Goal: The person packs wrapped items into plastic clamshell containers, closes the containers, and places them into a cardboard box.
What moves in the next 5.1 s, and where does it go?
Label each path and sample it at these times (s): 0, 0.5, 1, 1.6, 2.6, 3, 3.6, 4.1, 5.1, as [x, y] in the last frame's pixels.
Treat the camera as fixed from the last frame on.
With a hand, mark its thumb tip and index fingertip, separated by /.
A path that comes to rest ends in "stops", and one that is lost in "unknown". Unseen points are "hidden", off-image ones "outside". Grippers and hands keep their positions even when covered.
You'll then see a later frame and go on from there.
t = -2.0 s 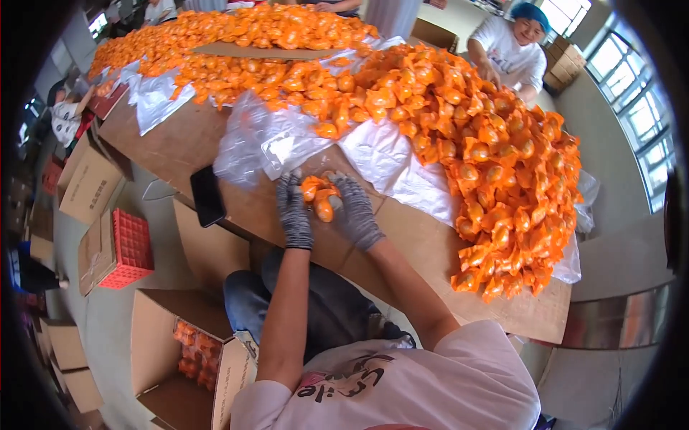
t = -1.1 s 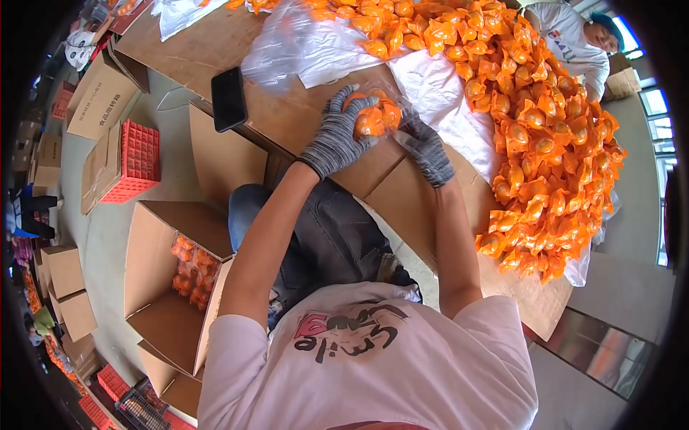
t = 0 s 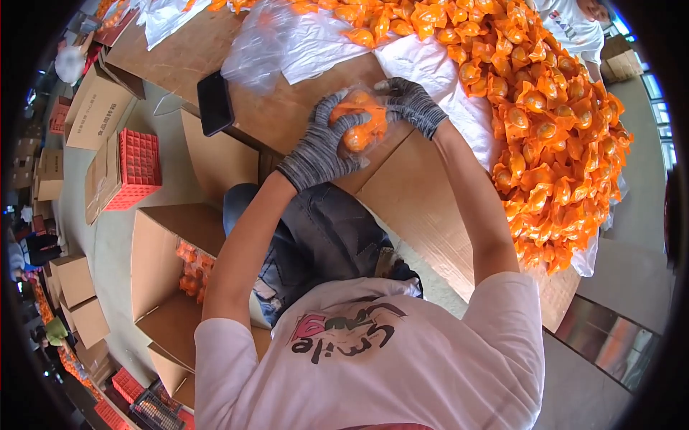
clear clamshell of orange packets: [360, 121] [358, 123] [355, 121] [363, 120] [362, 118] [343, 120] [201, 289] [223, 300] hidden
left hand: [363, 158]/[360, 111] [362, 160]/[361, 110] [339, 126]/[320, 120] [341, 139]/[339, 126] [342, 119]/[341, 121] [307, 137]/[300, 123] [195, 298]/[189, 288] [210, 299]/[210, 298] [148, 223]/[142, 215]
right hand: [383, 102]/[375, 89] [379, 146]/[379, 134] [379, 140]/[378, 130] [378, 145]/[383, 133] [379, 141]/[379, 132] [376, 143]/[390, 125] [380, 128]/[390, 108] [388, 122]/[392, 105] [377, 122]/[376, 113]

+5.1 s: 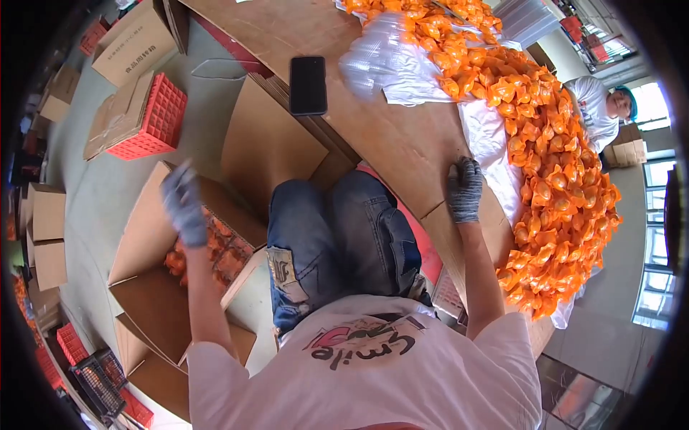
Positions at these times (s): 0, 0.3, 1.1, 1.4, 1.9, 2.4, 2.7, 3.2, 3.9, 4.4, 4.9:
clear plastic clamshell: hidden hidden [454, 146] [434, 161] [453, 179] [458, 182] [455, 171] [451, 185] [457, 179] [449, 187] [462, 188]
orange wrapped item: hidden hidden hidden hidden hidden hidden hidden [588, 188] [514, 174] [450, 173] [452, 176]
left hand: [187, 179]/[182, 168] [363, 56]/[356, 41] [437, 106]/[420, 106] [432, 132]/[428, 140] [451, 155]/[440, 153] [453, 158]/[441, 163] [450, 152]/[436, 159] [455, 154]/[438, 159] [455, 155]/[439, 158] [446, 154]/[437, 147] [461, 183]/[454, 167]
right hand: [452, 165]/[455, 157] [378, 95]/[384, 85] [438, 177]/[447, 163] [534, 194]/[542, 187] [556, 173]/[558, 168] [565, 163]/[578, 156] [556, 167]/[566, 157] [583, 195]/[586, 176] [521, 180]/[516, 170] [456, 188]/[462, 172] [533, 189]/[540, 180]

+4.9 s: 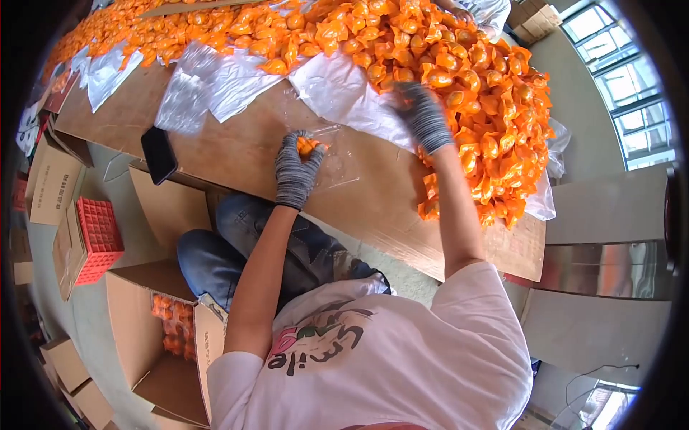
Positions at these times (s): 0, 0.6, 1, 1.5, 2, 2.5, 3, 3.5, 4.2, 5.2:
orange wrapped item: [308, 146] [320, 148] [307, 142] [309, 141] [309, 139] [306, 136] [307, 133] [303, 130] [312, 140] [312, 139]
orange wrapped item: hidden [394, 96] [337, 135] [331, 141] [335, 143] [340, 139] stops
orange wrapped item: hidden hidden hidden hidden hidden [450, 45] [335, 155] [319, 162] [329, 164] [328, 171]
left hand: [321, 147]/[306, 137] [314, 133]/[308, 136] [311, 130]/[307, 129] [315, 133]/[307, 132] [330, 137]/[321, 131] [327, 131]/[318, 130] [324, 127]/[319, 130] [325, 124]/[321, 128] [328, 132]/[319, 134] [328, 131]/[319, 134]
right hand: [392, 105]/[397, 90] [404, 100]/[404, 90] [345, 141]/[343, 125] [341, 148]/[335, 127] [344, 143]/[336, 129] [431, 59]/[449, 49] [344, 171]/[339, 149] [329, 173]/[325, 155] [338, 168]/[329, 153] [429, 76]/[441, 60]

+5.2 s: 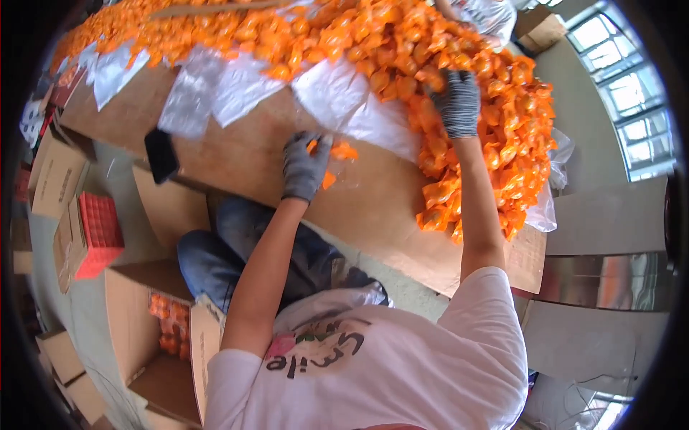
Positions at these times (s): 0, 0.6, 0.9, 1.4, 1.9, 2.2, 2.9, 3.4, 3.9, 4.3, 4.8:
clear plastic clamshell: [332, 158] [335, 160] [336, 158] [326, 158] [327, 157] [326, 158] [326, 162] [323, 164] [323, 166] [319, 165] [316, 159]
orange wrapped item: [327, 180] [327, 180] [327, 180] [318, 166] hidden hidden hidden hidden hidden hidden hidden
orange wrapped item: [435, 80] [341, 171] [341, 168] [336, 166] hidden hidden hidden hidden hidden hidden hidden
left hand: [329, 138]/[320, 141] [328, 138]/[318, 139] [327, 136]/[318, 137] [308, 136]/[292, 119] [309, 137]/[305, 122] [311, 161]/[311, 134] [326, 191]/[322, 148] [326, 194]/[321, 157] [319, 192]/[318, 161] [308, 178]/[314, 157] [290, 171]/[285, 150]
right hand: [431, 85]/[443, 70] [345, 178]/[350, 163] [342, 160]/[368, 133] [314, 175]/[341, 141] [317, 172]/[340, 143] [316, 174]/[335, 148] [348, 178]/[354, 169] [361, 163]/[354, 163] [352, 167]/[352, 149] [329, 190]/[337, 167] [326, 186]/[323, 178]

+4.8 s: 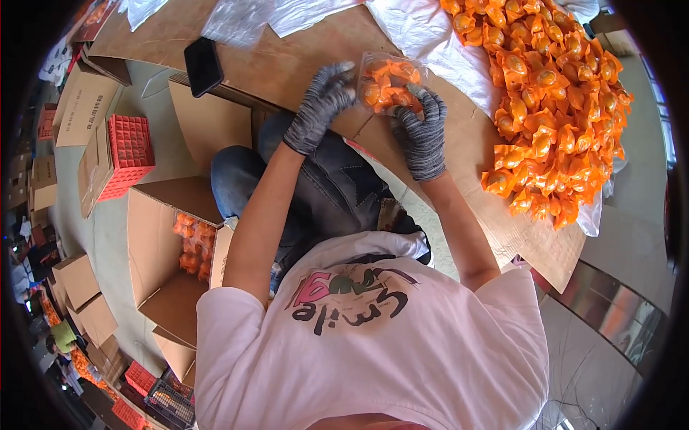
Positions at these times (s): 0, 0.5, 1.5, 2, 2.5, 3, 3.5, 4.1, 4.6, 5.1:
clear plastic clamshell: [391, 85] [390, 86] [191, 267] [209, 255] hidden hidden hidden hidden hidden hidden
clear plastic clamshell: hidden hidden hidden hidden hidden hidden [263, 21] [394, 85] [417, 96] [414, 104]
stack of clear clamshells: [238, 20] [238, 20] [238, 20] [238, 20] [238, 20] [238, 1] outside [235, 13] stops
orange wrapped item: hidden hidden hidden hidden hidden hidden hidden hidden [485, 132] [421, 92]
left hand: [358, 92]/[355, 68] [360, 79]/[355, 71] [178, 268]/[184, 266] [210, 253]/[210, 258] [153, 236]/[151, 236] [209, 27]/[207, 13] [240, 24]/[235, 11] [377, 62]/[378, 68] [405, 66]/[395, 78] [400, 70]/[393, 73]
right hand: [395, 118]/[395, 107] [396, 111]/[406, 89] [388, 107]/[397, 90] [380, 114]/[386, 96] [382, 108]/[382, 102] [236, 42]/[238, 26] [283, 29]/[285, 18] [461, 152]/[472, 133] [484, 138]/[494, 121] [428, 91]/[426, 75]

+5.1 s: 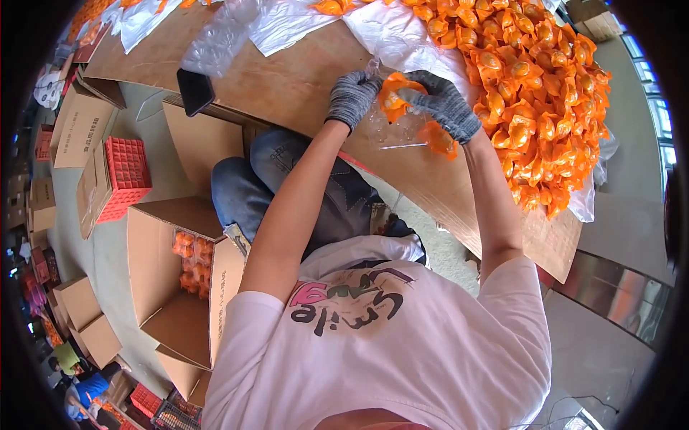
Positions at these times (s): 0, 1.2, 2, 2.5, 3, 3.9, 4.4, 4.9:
orange wrapped item: [397, 96] [397, 102] [393, 96] [391, 88] [385, 86] [388, 85] [385, 83] [382, 80]
orange wrapped item: [439, 139] [460, 117] [413, 103] [410, 94] [410, 94] [410, 94] [410, 94] [401, 91]
orange wrapped item: hidden hidden hidden [516, 61] [397, 112] [391, 122] [391, 122] [383, 116]
orange wrapped item: hidden hidden hidden hidden [438, 68] [448, 94] [410, 111] [404, 110]
left hand: [378, 78]/[372, 82] [396, 96]/[392, 87] [404, 94]/[401, 88] [399, 85]/[394, 80] [396, 82]/[392, 77] [397, 82]/[392, 77] [396, 78]/[391, 78] [396, 74]/[356, 53]
right hand: [403, 94]/[401, 80] [453, 121]/[460, 109] [446, 105]/[438, 87] [518, 70]/[520, 58] [392, 121]/[403, 110] [442, 93]/[451, 81] [411, 122]/[420, 108] [391, 116]/[413, 86]

